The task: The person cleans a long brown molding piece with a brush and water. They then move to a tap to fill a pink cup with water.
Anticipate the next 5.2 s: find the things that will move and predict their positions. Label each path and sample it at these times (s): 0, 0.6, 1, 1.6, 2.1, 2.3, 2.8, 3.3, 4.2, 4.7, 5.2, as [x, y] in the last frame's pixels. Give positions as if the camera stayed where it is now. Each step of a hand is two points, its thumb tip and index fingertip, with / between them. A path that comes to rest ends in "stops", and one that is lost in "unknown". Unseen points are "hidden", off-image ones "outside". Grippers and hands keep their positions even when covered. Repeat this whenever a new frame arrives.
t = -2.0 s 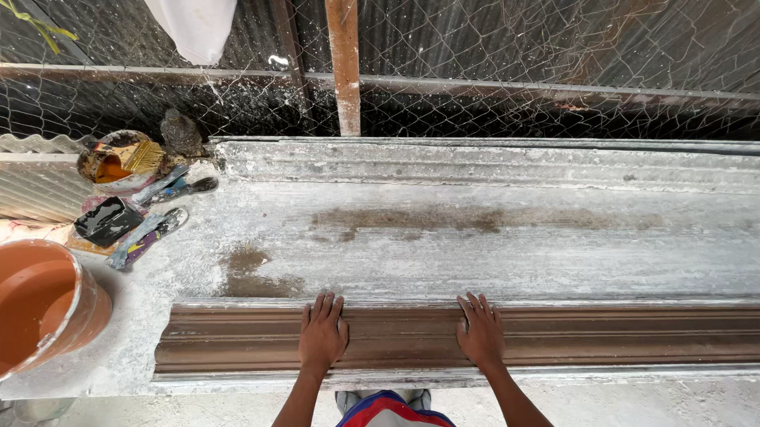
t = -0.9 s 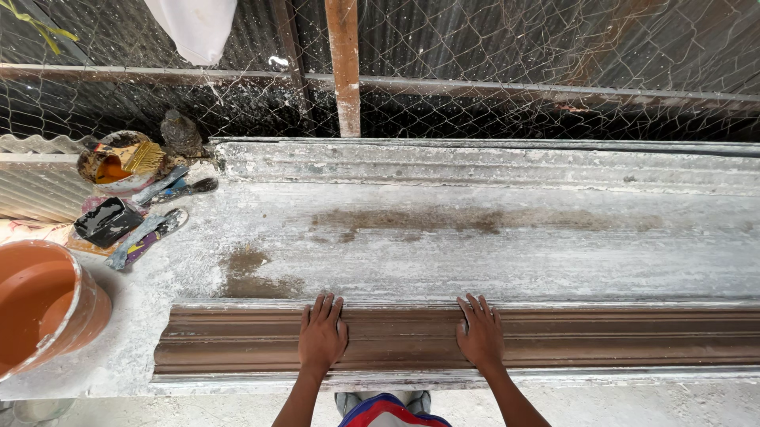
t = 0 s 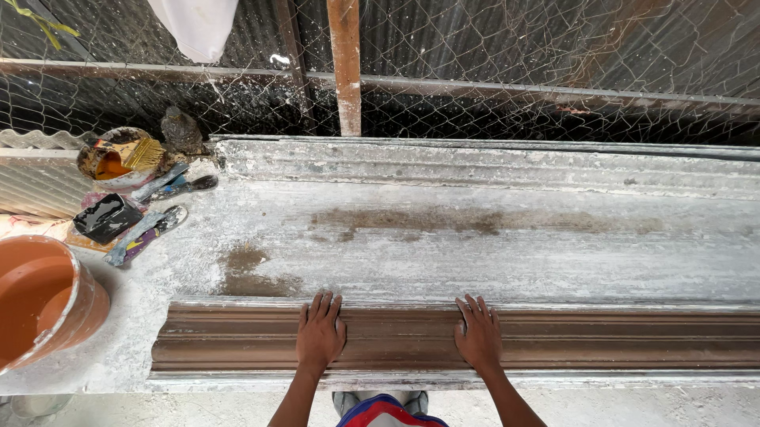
orange plastic bucket: [43, 300] [43, 300] [43, 300] [43, 300] [43, 300] [43, 300] [43, 300] [38, 306] outside [24, 323] [38, 287]
black plastic scoop: [107, 219] [107, 219] [107, 219] [107, 219] [107, 219] [107, 219] [107, 219] [107, 219] outside [32, 334] [49, 292]
left hand: [340, 319]/[338, 296] [340, 320]/[338, 296] [341, 322]/[337, 296] [359, 353]/[346, 330] [239, 417]/[239, 391] outside [6, 409]/[31, 397] outside outside outside [25, 305]/[15, 319]
right hand: [460, 323]/[460, 299] [459, 324]/[459, 299] [459, 325]/[460, 301] [455, 323]/[456, 298] [356, 356]/[367, 328] [307, 376]/[309, 344] [195, 366]/[187, 343] [107, 269]/[113, 253] outside outside [68, 334]/[85, 331]

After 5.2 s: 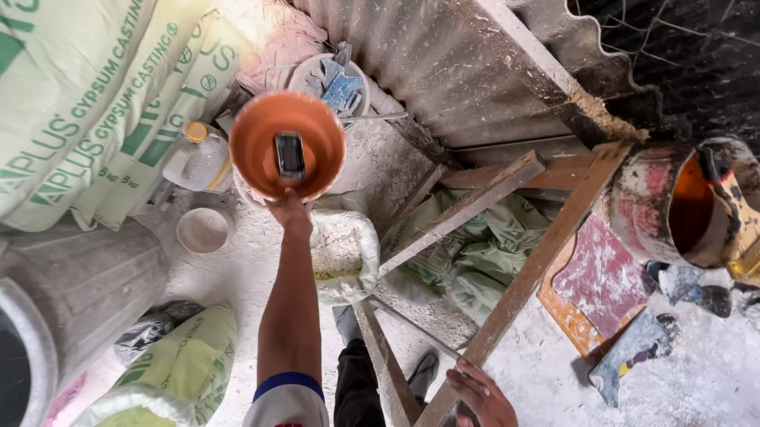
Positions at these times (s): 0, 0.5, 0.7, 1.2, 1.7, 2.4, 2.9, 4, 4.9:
purple-handled putty knife: [644, 352] [644, 352] [644, 352] [644, 352] [644, 352] outside [447, 393] [440, 385] outside
flat blue plaster-stained scraper: [622, 356] [622, 356] [622, 356] [622, 356] [619, 315] [601, 295] stops
left hand: [289, 187]/[263, 189] [288, 196]/[248, 198] [336, 267]/[312, 250] [617, 390]/[612, 354] [602, 379]/[626, 339] outside outside outside/[448, 401] outside
right hand: [461, 402]/[453, 381] [451, 403]/[448, 380] [482, 401]/[468, 388] outside outside outside outside outside outside

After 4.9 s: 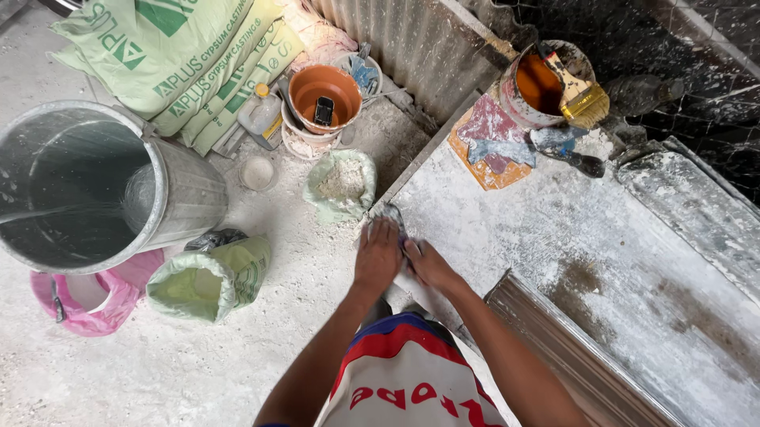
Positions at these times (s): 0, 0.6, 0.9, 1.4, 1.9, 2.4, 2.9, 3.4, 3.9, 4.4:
purple-handled putty knife: [399, 231] [446, 312] [390, 223] [481, 314] [435, 269] [420, 233] [408, 256] [466, 202] [500, 185] [498, 185]
left hand: [400, 245]/[394, 219] [425, 315]/[429, 288] [393, 243]/[383, 216] [405, 301]/[415, 296] [384, 228]/[389, 214] [417, 237]/[423, 215] [419, 263]/[409, 248] [461, 220]/[464, 198] [487, 198]/[503, 183] [577, 83]/[546, 73]
right hand: [406, 239]/[406, 257] [455, 323]/[452, 332] [401, 236]/[400, 246] [494, 331]/[490, 341] [445, 277]/[439, 286] [430, 238]/[425, 249] [414, 290]/[416, 276] [532, 315]/[538, 305] [560, 280]/[578, 272] [550, 255]/[577, 253]

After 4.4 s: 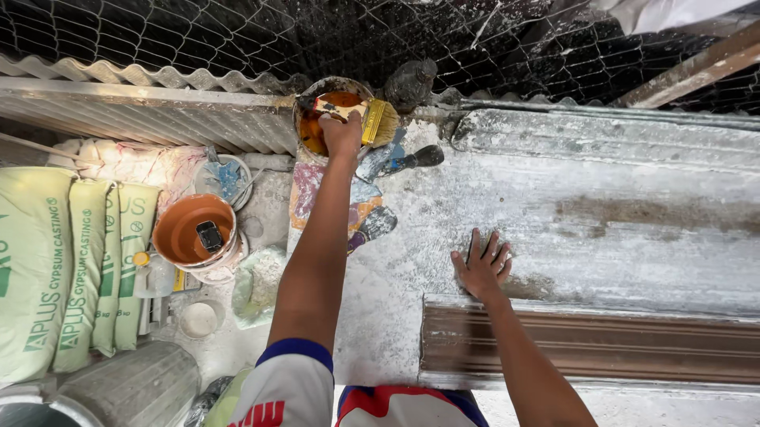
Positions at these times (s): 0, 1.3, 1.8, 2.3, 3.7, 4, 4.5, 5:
wide paintbrush with yellow bristles: [360, 117] [322, 102] [313, 90] [313, 137] outside outside outside outside
left hand: [355, 109]/[329, 113] [334, 108]/[332, 97] [324, 103]/[321, 92] [294, 139]/[294, 121] outside outside outside outside
right hand: [453, 254]/[476, 231] [450, 251]/[475, 229] [450, 250]/[475, 228] [449, 252]/[472, 229] outside outside outside outside

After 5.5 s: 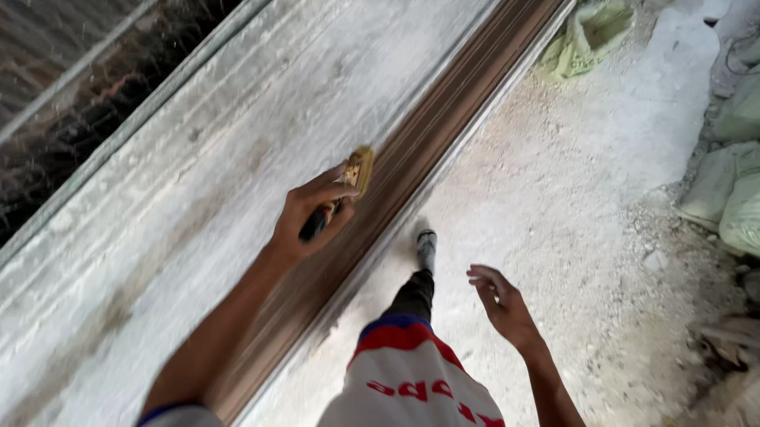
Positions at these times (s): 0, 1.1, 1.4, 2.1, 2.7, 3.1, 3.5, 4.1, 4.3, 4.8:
wide paintbrush with yellow bristles: [343, 187] outside outside outside outside [527, 47] [473, 121] [368, 247] [322, 300] outside
left hand: [356, 200]/[359, 189] outside outside outside outside [535, 46]/[523, 44] [463, 128]/[466, 115] [372, 260]/[369, 247] [321, 320]/[323, 298] outside
right hand: [481, 287]/[473, 268] [589, 77]/[577, 77] [627, 35]/[613, 37] [650, 25]/[633, 31] [663, 27]/[647, 31] [645, 33]/[629, 37] [581, 107]/[569, 106] [524, 271]/[515, 261] [484, 352]/[477, 336] outside

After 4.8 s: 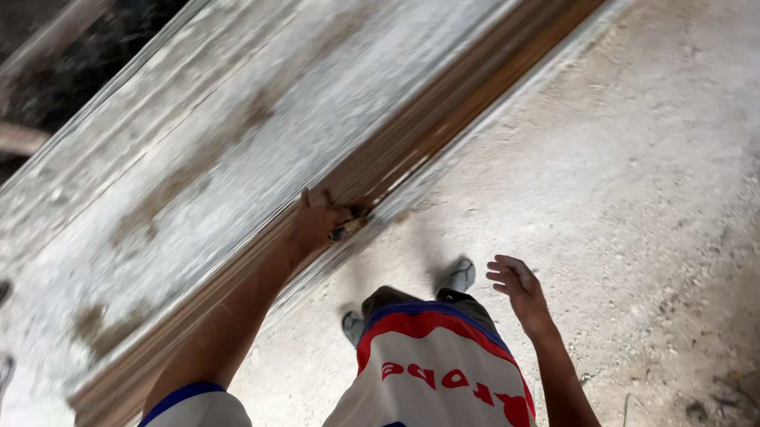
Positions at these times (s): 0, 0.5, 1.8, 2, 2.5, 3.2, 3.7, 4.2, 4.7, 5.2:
wide paintbrush with yellow bristles: [350, 223] [202, 363] outside [66, 424] [185, 318] [378, 144] [533, 18] outside outside outside
left hand: [342, 234]/[347, 220] [189, 362]/[202, 357] outside [81, 426]/[87, 422] [192, 320]/[193, 314] [394, 142]/[386, 157] [549, 17]/[535, 35] outside outside outside
right hand: [504, 270]/[497, 258] [291, 345]/[298, 331] [240, 364]/[250, 353] [246, 365]/[257, 354] [300, 347]/[309, 336] [486, 235]/[476, 229] [636, 110]/[620, 109] outside outside outside

